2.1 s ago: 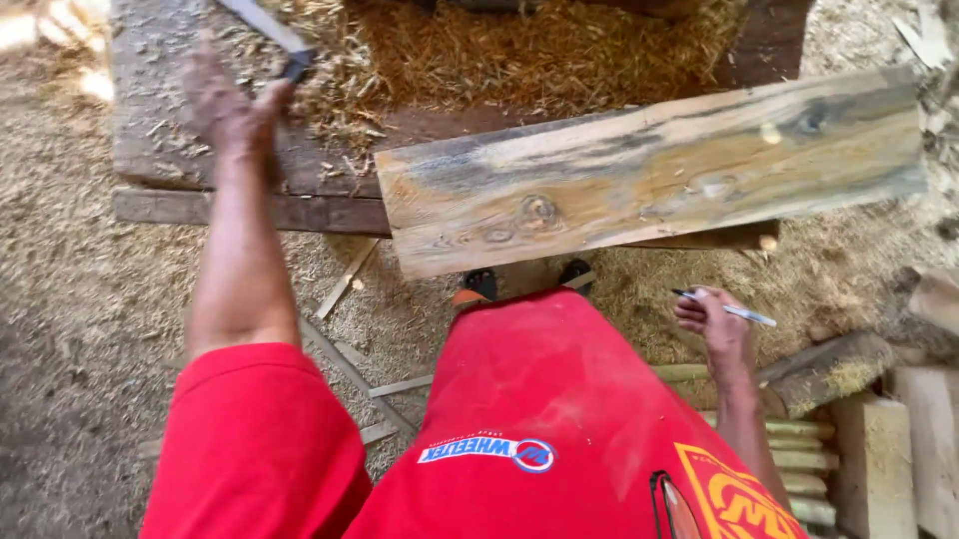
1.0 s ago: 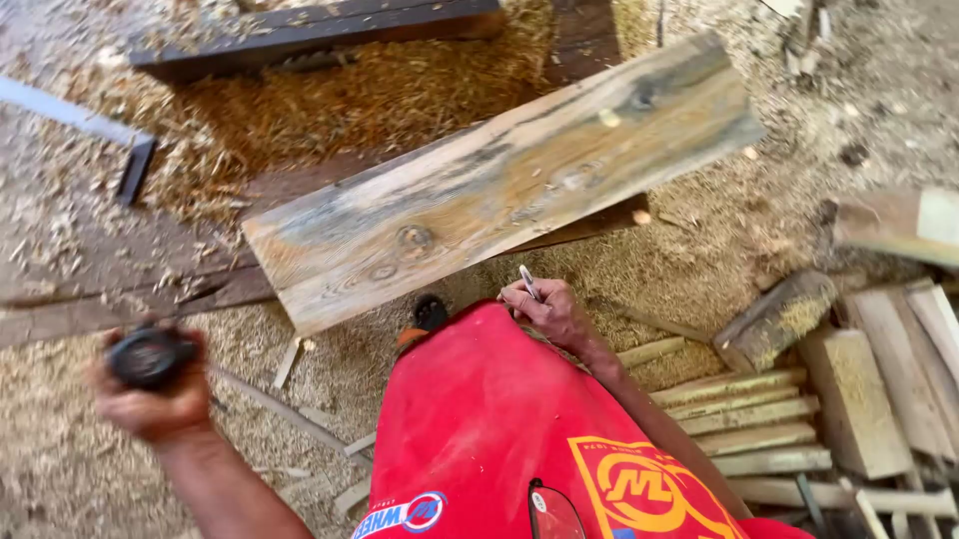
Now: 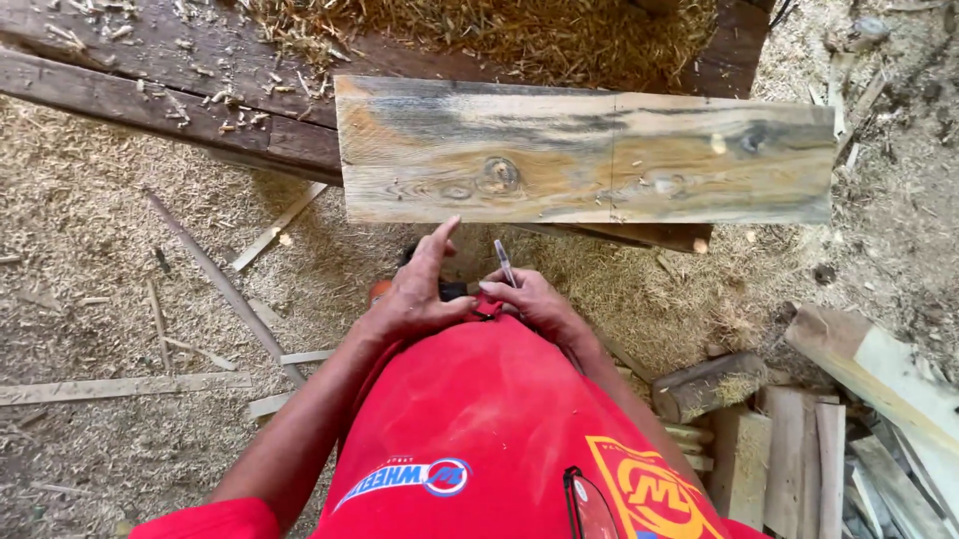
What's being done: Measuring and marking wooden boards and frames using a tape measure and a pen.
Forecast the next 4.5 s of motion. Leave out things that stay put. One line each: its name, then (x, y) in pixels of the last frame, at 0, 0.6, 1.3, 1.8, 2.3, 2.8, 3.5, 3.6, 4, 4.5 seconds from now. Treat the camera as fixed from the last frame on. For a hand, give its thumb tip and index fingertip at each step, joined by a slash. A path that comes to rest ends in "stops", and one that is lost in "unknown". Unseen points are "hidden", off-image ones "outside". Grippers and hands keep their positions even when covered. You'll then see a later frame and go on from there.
black tape measure with green blade: (456, 292) (347, 253) (231, 209) (256, 224) (262, 215) (336, 216) (336, 213) (336, 211) (340, 213) (568, 215)
white pen: (505, 264) (618, 216) (644, 186) (646, 187) (645, 192) (641, 196) (635, 192) (634, 192) (632, 200) (843, 234)
left hand: (478, 303)/(460, 217) (359, 267)/(373, 241) (253, 216)/(252, 211) (265, 227)/(262, 219) (274, 218)/(276, 213) (345, 220)/(348, 217) (345, 219)/(343, 212) (344, 219)/(342, 212) (348, 217)/(345, 210) (574, 217)/(566, 212)
right hand: (487, 286)/(486, 293) (588, 230)/(589, 233) (619, 210)/(621, 203) (622, 210)/(625, 202) (623, 210)/(624, 205) (621, 208)/(623, 203) (620, 204)/(621, 202) (620, 203)/(618, 204) (627, 211)/(619, 216) (818, 231)/(812, 229)

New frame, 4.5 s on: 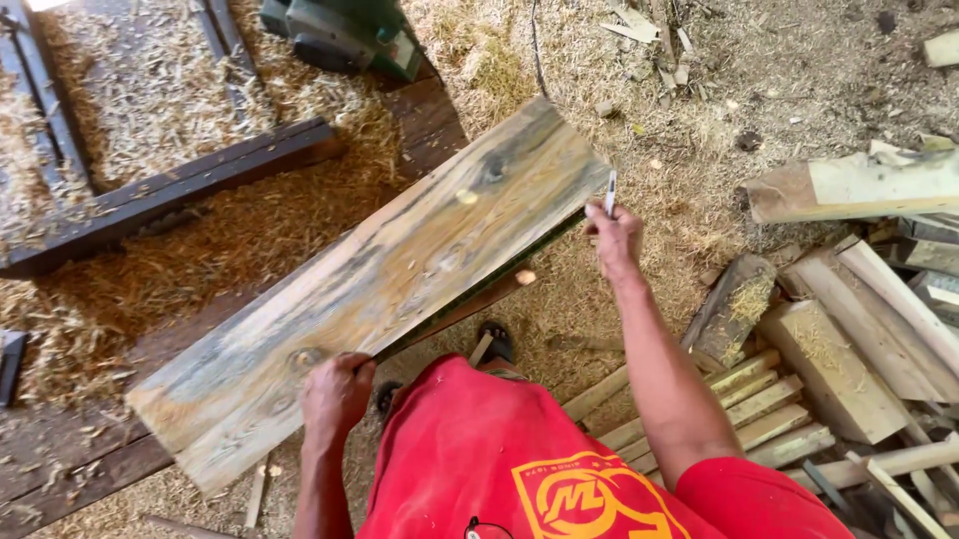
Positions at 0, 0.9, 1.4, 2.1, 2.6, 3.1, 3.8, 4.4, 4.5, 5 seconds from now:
black tape measure with green blade: (360, 368) (324, 245) (317, 252) (324, 247) (324, 252) (319, 251) (323, 253) (253, 441) (209, 493) outside
white pen: (610, 195) (563, 64) (553, 65) (557, 63) (563, 59) (405, 207) (418, 190) (525, 191) (475, 226) (402, 298)
left hand: (369, 363)/(368, 359) (328, 248)/(330, 240) (305, 255)/(302, 248) (321, 249)/(318, 252) (308, 251)/(313, 251) (306, 250)/(309, 248) (311, 254)/(316, 257) (281, 437)/(270, 435) (243, 484)/(236, 483) outside
right hand: (587, 208)/(586, 207) (555, 87)/(549, 83) (549, 85)/(544, 80) (558, 84)/(547, 78) (545, 72)/(545, 82) (370, 213)/(374, 219) (388, 205)/(388, 217) (511, 217)/(514, 204) (476, 253)/(478, 252) (410, 318)/(405, 315)

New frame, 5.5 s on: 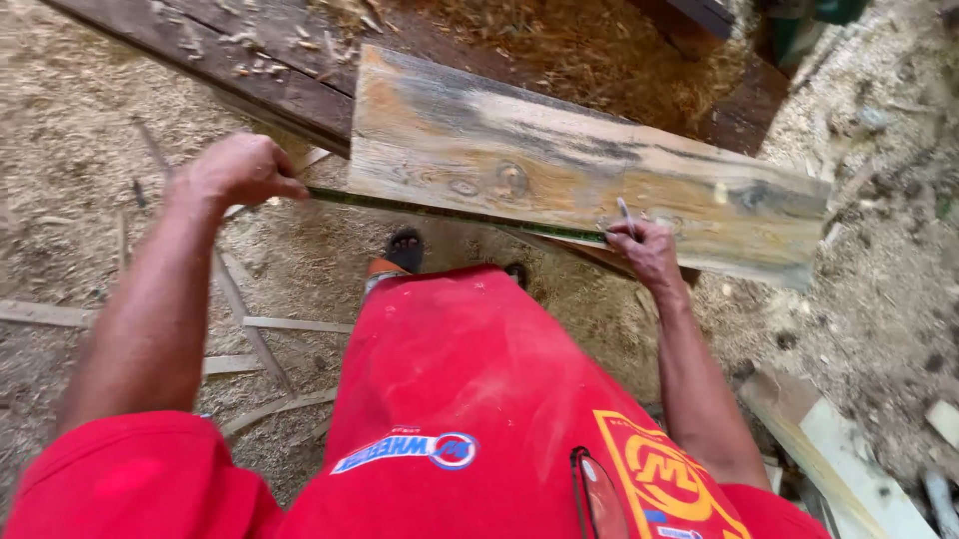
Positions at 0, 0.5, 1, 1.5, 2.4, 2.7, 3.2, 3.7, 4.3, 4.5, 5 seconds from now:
black tape measure with green blade: (285, 184) (299, 179) (302, 171) (346, 178) stops
left hand: (307, 195)/(296, 187) (319, 191)/(306, 180) (321, 181)/(310, 173) (357, 186)/(346, 180) stops

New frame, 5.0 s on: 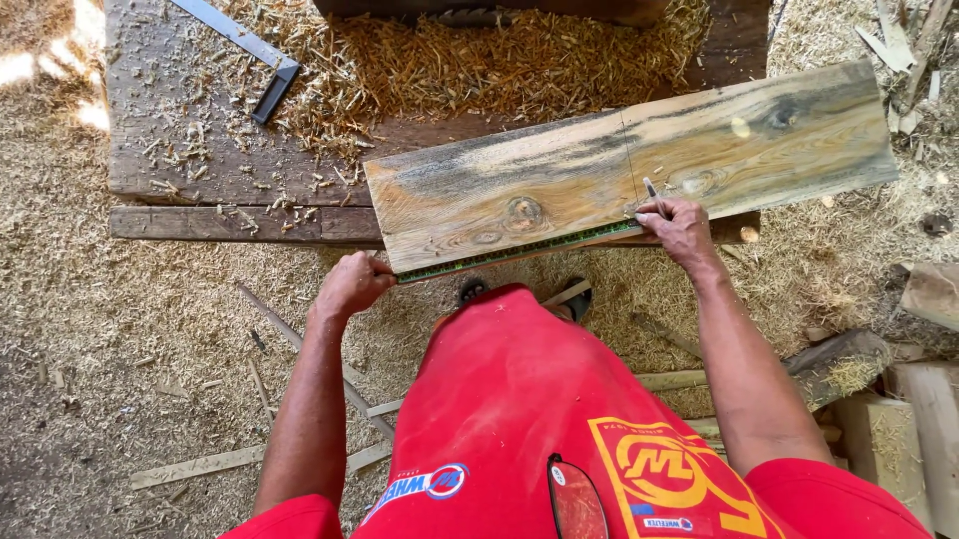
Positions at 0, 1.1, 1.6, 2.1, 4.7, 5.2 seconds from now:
black tape measure with green blade: (381, 277) (531, 303) (900, 289) outside outside outside
white pen: (655, 196) (770, 265) outside outside outside outside
right hand: (642, 214)/(637, 211) (730, 257)/(727, 256) outside outside outside outside

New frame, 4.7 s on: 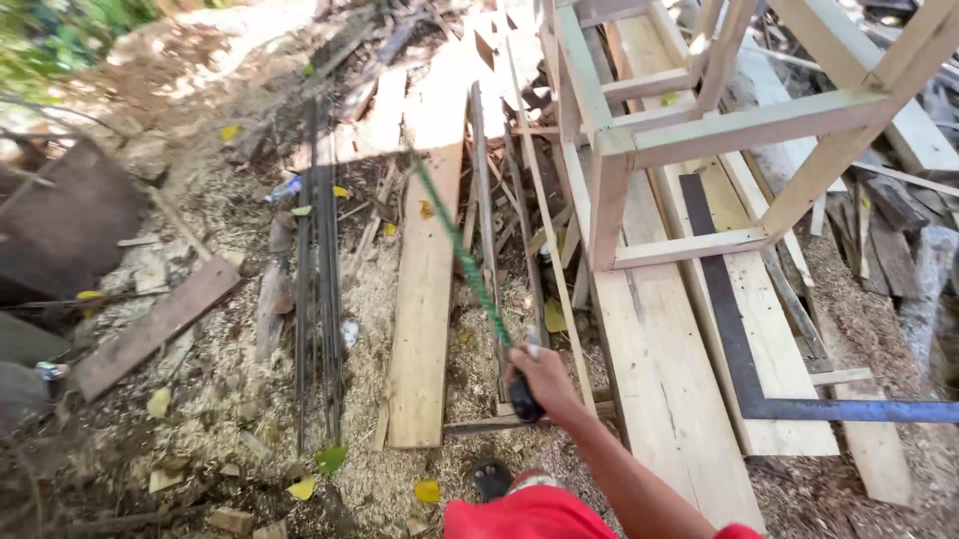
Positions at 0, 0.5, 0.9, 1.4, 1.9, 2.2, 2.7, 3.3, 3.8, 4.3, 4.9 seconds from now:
black tape measure with green blade: (524, 397) (530, 332) (469, 268) (536, 254) (598, 197) (595, 200) (591, 206) (546, 167) (580, 154) (597, 169) (601, 178)
white pen: (532, 352) (547, 290) (490, 238) (571, 227) (626, 159) (623, 166) (631, 174) (590, 136) (630, 148) (653, 173) (652, 166)
right hand: (518, 355)/(511, 364) (530, 290)/(526, 306) (482, 236)/(474, 253) (559, 216)/(552, 239) (608, 148)/(626, 171) (608, 155)/(630, 175) (615, 164)/(637, 185) (571, 132)/(561, 160) (610, 144)/(608, 174) (629, 167)/(633, 190) (628, 162)/(629, 179)

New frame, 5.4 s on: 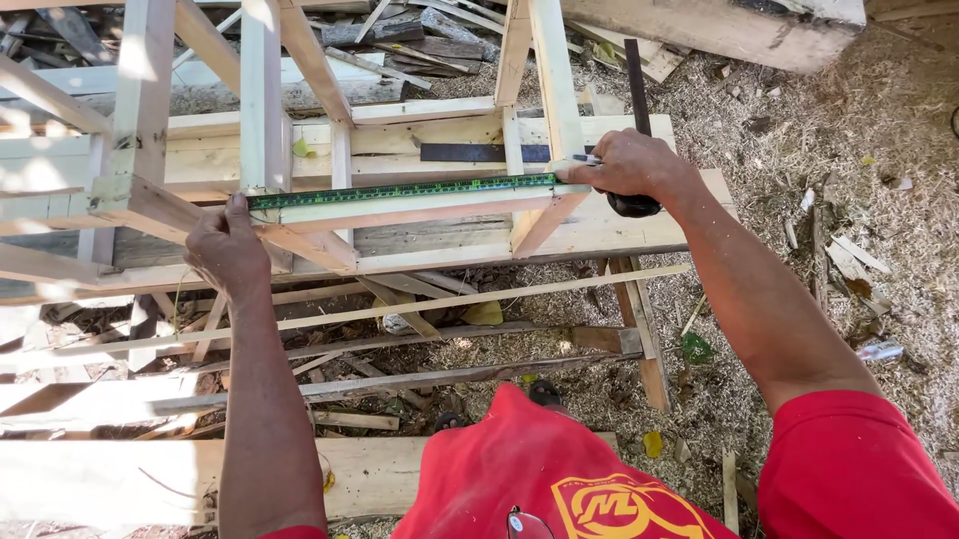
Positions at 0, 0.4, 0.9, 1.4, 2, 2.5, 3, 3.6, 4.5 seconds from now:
left hand: (239, 197)/(245, 225) (238, 199)/(247, 224) (239, 202)/(248, 223) (491, 208)/(466, 170) (507, 204)/(487, 176) stops
right hand: (564, 180)/(602, 186) (563, 179)/(612, 193) (571, 179)/(619, 194) (563, 182)/(609, 190) (565, 182)/(603, 192) (567, 193)/(606, 189) (570, 206)/(623, 191) stops

